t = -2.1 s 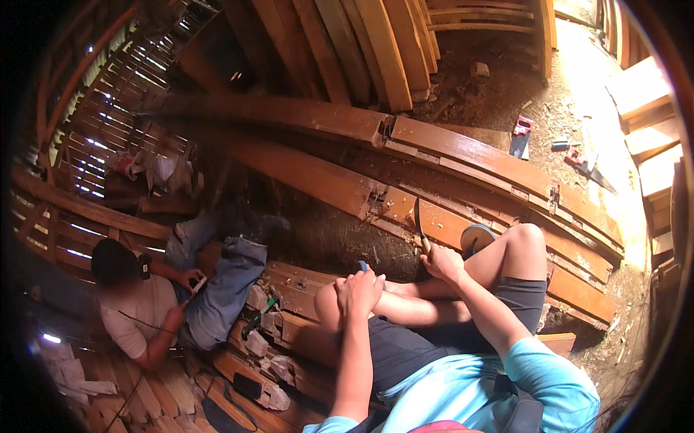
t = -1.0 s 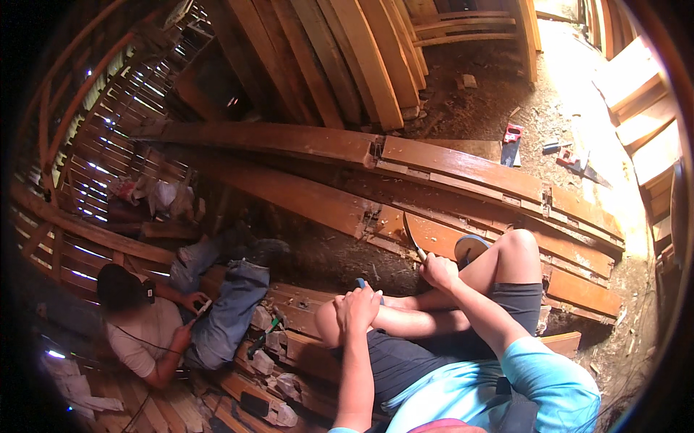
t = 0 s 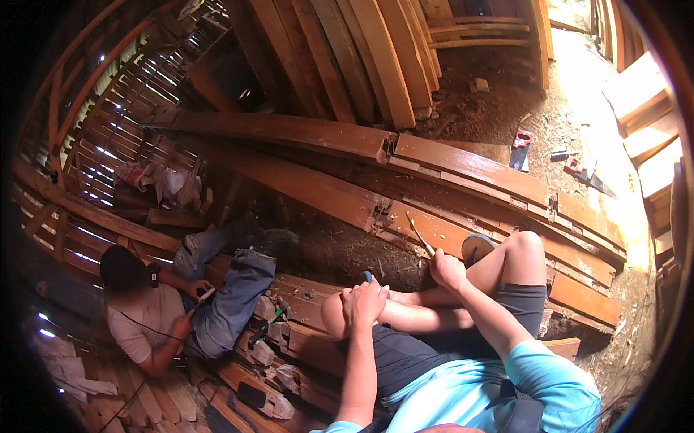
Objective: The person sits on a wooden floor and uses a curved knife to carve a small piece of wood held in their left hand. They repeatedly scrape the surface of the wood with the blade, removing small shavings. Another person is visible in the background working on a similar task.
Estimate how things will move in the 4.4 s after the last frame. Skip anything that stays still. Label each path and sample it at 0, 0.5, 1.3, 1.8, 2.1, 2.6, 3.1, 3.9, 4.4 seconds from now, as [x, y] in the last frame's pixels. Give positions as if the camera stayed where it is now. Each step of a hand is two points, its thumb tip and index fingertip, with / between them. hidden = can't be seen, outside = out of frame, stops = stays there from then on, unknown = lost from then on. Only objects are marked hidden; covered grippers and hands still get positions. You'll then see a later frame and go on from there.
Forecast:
curved knife with wooden handle: [423, 241] [425, 243] [426, 243] [427, 241] [427, 238] [435, 219] [431, 237] [426, 244] [421, 248]
right hand: [434, 261]/[440, 261] [431, 265]/[442, 262] [432, 263]/[442, 260] [438, 260]/[445, 258] [434, 258]/[443, 256] [422, 233]/[430, 224] [440, 255]/[447, 251] [434, 264]/[443, 261] [434, 272]/[438, 271]

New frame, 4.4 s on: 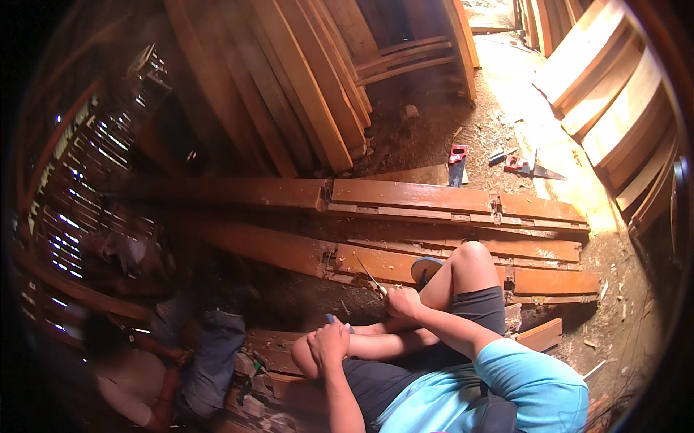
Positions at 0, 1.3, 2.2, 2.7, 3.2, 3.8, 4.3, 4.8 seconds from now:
curved knife with wooden handle: [374, 281] [378, 284] [370, 284] [378, 275] [382, 274] [356, 285] [372, 271] [395, 252]
right hand: [392, 300]/[395, 298] [395, 303]/[393, 296] [386, 299]/[393, 289] [391, 289]/[397, 283] [392, 287]/[398, 284] [363, 297]/[373, 305] [375, 274]/[378, 282] [379, 273]/[381, 281]

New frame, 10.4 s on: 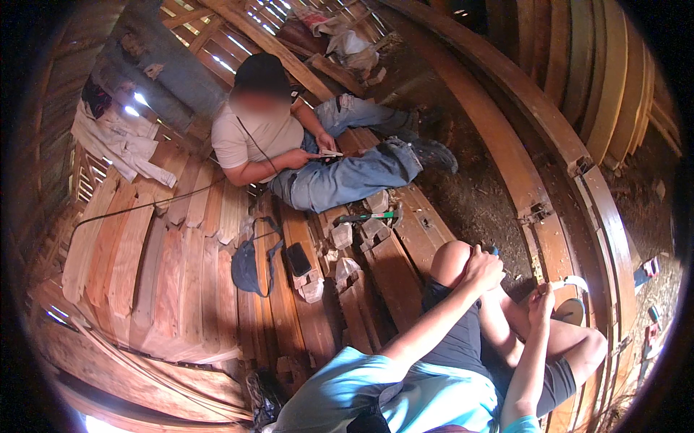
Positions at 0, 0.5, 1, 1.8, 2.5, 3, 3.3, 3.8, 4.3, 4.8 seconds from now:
curved knife with wooden handle: [564, 281] [567, 283] [546, 264] [520, 281] [555, 263] [534, 267] [539, 254] [542, 252] [552, 251] [580, 255]
left hand: [502, 276]/[493, 269] [505, 274]/[494, 272] [505, 276]/[494, 272] [501, 272]/[498, 263] [497, 275]/[489, 268] [491, 276]/[483, 270] [487, 273]/[477, 267] [491, 274]/[481, 268] [494, 273]/[485, 268] [503, 264]/[496, 262]
right hand: [551, 283]/[545, 285] [550, 283]/[546, 283] [535, 284]/[535, 288] [522, 295]/[526, 294] [544, 278]/[552, 279] [525, 294]/[532, 293] [532, 273]/[527, 279] [546, 264]/[536, 276] [535, 263]/[527, 271] [557, 260]/[549, 266]

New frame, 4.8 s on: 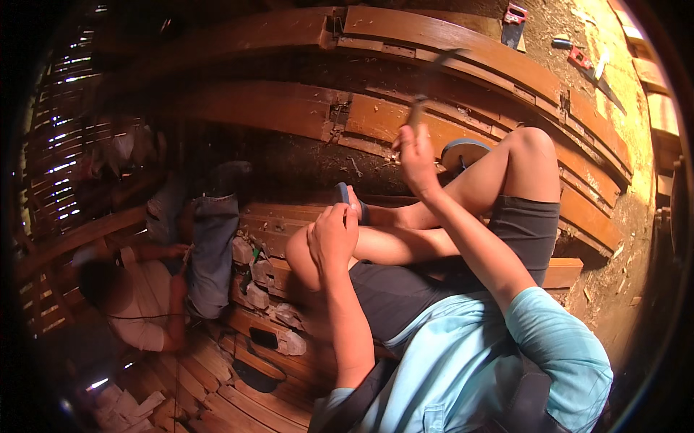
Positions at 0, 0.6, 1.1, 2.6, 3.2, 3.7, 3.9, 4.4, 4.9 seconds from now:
curved knife with wooden handle: [420, 100] [408, 133] [462, 88] [405, 125] [406, 124] [421, 122] [416, 131] stops
right hand: [399, 135]/[400, 144] [400, 155]/[406, 156] [423, 126]/[427, 121] [415, 153]/[428, 147] [417, 151]/[428, 146] [420, 154]/[434, 157] [422, 157]/[436, 160] stops

